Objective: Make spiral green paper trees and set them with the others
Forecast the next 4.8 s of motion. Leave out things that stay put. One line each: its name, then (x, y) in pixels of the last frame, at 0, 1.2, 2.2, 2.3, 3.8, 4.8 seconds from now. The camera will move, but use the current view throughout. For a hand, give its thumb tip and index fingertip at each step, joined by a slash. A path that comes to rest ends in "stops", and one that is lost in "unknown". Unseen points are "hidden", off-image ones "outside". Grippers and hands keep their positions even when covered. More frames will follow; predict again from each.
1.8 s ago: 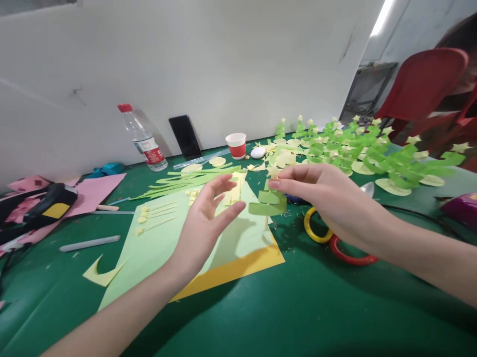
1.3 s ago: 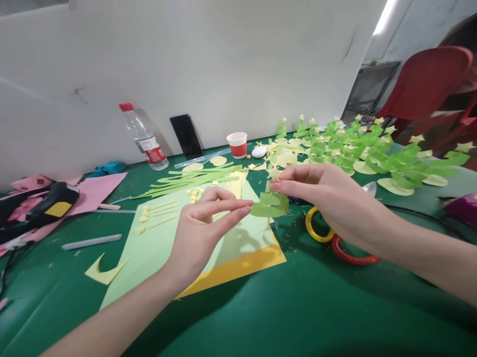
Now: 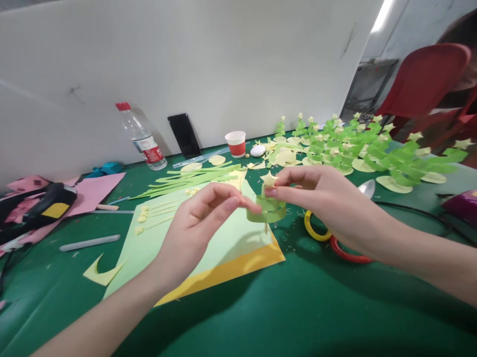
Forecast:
green spiral paper tree with yellow star: (268, 203) (273, 194) (297, 149) (297, 150) (312, 132) (303, 142)
left hand: (238, 199)/(248, 210) (242, 201)/(253, 210) (261, 228)/(268, 240) (258, 223)/(265, 237) (276, 174)/(269, 182) (220, 153)/(219, 149)
right hand: (260, 195)/(273, 203) (267, 182)/(278, 191) (300, 135)/(302, 139) (300, 136)/(302, 140) (313, 119)/(317, 123) (303, 130)/(308, 134)

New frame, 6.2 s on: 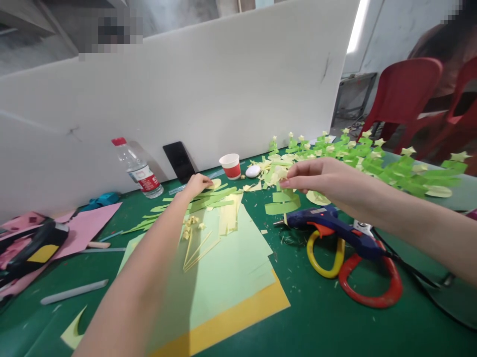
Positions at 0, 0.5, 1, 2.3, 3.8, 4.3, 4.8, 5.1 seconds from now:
green spiral paper tree with yellow star: (282, 198) (285, 195) (285, 193) (286, 193) (244, 286) (230, 295) (246, 301) (247, 300)
pale yellow paper circle: (215, 184) (216, 184) (214, 183) (234, 228) (254, 317) stops
blue hot glue gun: (329, 221) (329, 221) (329, 221) (329, 221) (329, 221) (329, 221) (324, 220) (332, 210)
left hand: (214, 183)/(214, 180) (216, 183)/(216, 179) (213, 178)/(213, 176) (230, 225)/(234, 228) (250, 272)/(246, 270) (233, 293)/(223, 298) (248, 303)/(240, 311) (244, 298)/(236, 312)
right hand: (277, 186)/(283, 191) (277, 180)/(287, 189) (278, 181)/(288, 187) (281, 180)/(286, 187) (242, 284)/(244, 292) (309, 248)/(324, 241) (338, 245)/(364, 246) (347, 225)/(359, 231)

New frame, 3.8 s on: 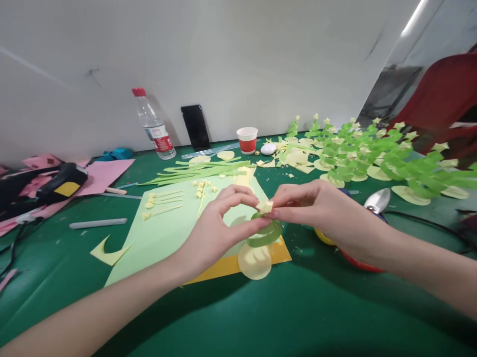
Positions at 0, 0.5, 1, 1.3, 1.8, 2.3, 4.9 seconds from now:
green spiral paper tree with yellow star: (264, 226) (244, 237) (258, 244) (258, 244) (255, 246) (250, 245) (246, 241)
blue hot glue gun: (335, 201) (335, 201) (332, 200) (344, 191) (335, 222) (318, 233) (302, 234)
left hand: (268, 219)/(264, 217) (248, 235)/(237, 238) (260, 244)/(251, 251) (256, 241)/(248, 250) (259, 242)/(248, 248) (254, 241)/(241, 247) (252, 240)/(243, 244)
right hand: (264, 222)/(268, 227) (319, 214)/(335, 210) (341, 221)/(368, 224) (356, 205)/(366, 211) (341, 271)/(333, 226) (323, 270)/(322, 241) (346, 251)/(312, 224)

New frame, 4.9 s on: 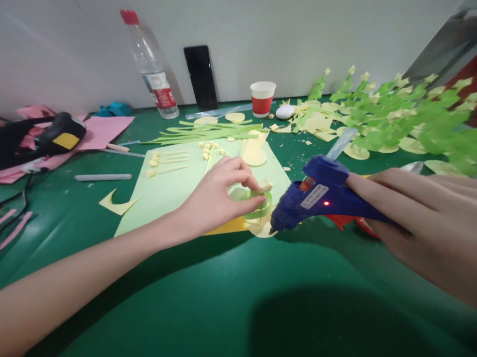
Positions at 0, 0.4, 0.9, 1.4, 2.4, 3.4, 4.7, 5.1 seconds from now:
green spiral paper tree with yellow star: (257, 199) (263, 194) (276, 206) (276, 205) (279, 207) stops
blue hot glue gun: (324, 193) (376, 146) (369, 157) (368, 158) (389, 170) stops
left hand: (263, 198)/(254, 201) (264, 190)/(250, 197) (267, 201)/(264, 209) (265, 204)/(262, 210) (273, 208)/(264, 213) (275, 210)/(271, 215) (279, 210)/(270, 216) (279, 215)/(277, 192)
right hand: (373, 213)/(337, 184) (383, 165)/(389, 159) (373, 170)/(375, 164) (371, 173)/(374, 167) (306, 251)/(277, 244) (305, 251)/(275, 242) (289, 207)/(275, 208) (288, 208)/(281, 216)

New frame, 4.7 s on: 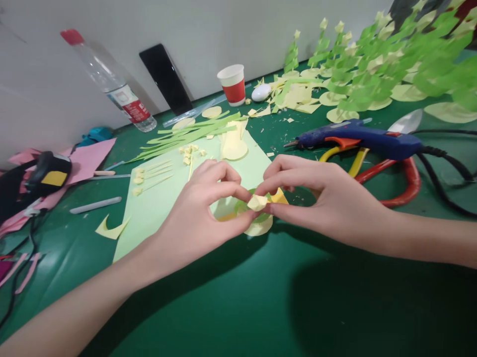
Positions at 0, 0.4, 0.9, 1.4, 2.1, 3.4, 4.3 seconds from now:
left hand: (255, 206)/(247, 214) (255, 211)/(248, 188) (253, 221)/(251, 223) (258, 223)/(256, 226) (253, 224)/(253, 231) (260, 224)/(255, 227) (260, 224)/(252, 231)
right hand: (262, 202)/(248, 206) (262, 203)/(257, 212) (264, 202)/(257, 212) (265, 203)/(256, 212) (261, 206)/(257, 214) (285, 229)/(286, 244) (284, 225)/(287, 243)

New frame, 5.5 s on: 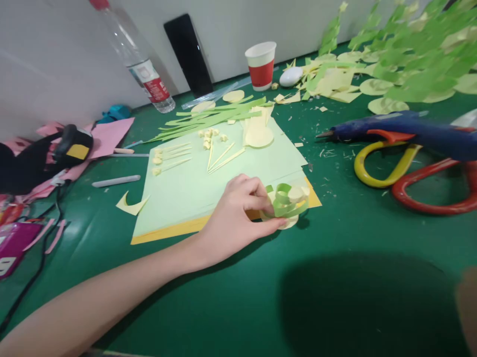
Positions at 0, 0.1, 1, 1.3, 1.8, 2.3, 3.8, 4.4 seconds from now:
green spiral paper tree with yellow star: (288, 199) (286, 199) (287, 199) (286, 198) (281, 201) (279, 203) (283, 201) (285, 202)
left hand: (287, 223)/(277, 226) (287, 223)/(274, 228) (288, 222)/(273, 227) (288, 222)/(276, 224) (237, 206)/(252, 201) (243, 198)/(256, 194) (264, 204)/(282, 199) (264, 206)/(284, 198)

